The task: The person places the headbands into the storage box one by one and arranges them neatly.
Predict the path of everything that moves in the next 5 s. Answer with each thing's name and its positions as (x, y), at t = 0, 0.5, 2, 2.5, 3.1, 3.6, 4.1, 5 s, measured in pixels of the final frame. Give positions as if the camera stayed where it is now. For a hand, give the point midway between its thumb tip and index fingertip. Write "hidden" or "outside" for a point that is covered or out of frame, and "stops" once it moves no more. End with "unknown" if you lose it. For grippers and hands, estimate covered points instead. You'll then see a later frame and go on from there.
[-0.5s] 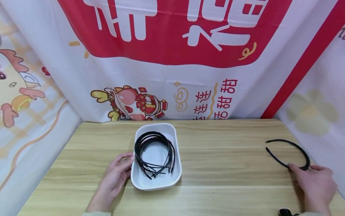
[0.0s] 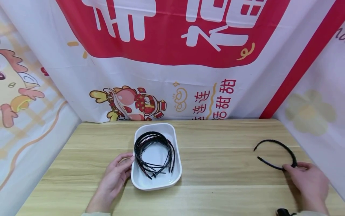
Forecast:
black headband: (277, 155) (278, 155) (273, 155) (267, 152) (257, 150) (243, 150) (223, 144) (183, 143)
right hand: (289, 164) (290, 166) (284, 162) (277, 158) (266, 156) (253, 154) (233, 144) (195, 138)

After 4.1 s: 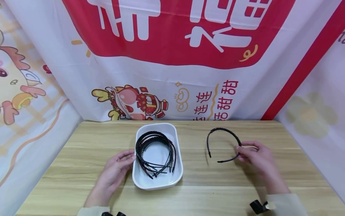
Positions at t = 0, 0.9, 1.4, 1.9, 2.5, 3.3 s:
black headband: (224, 145) (185, 143) (170, 145) (158, 146) (156, 148) (156, 148)
right hand: (234, 145) (196, 138) (181, 137) (169, 138) (165, 137) (165, 139)

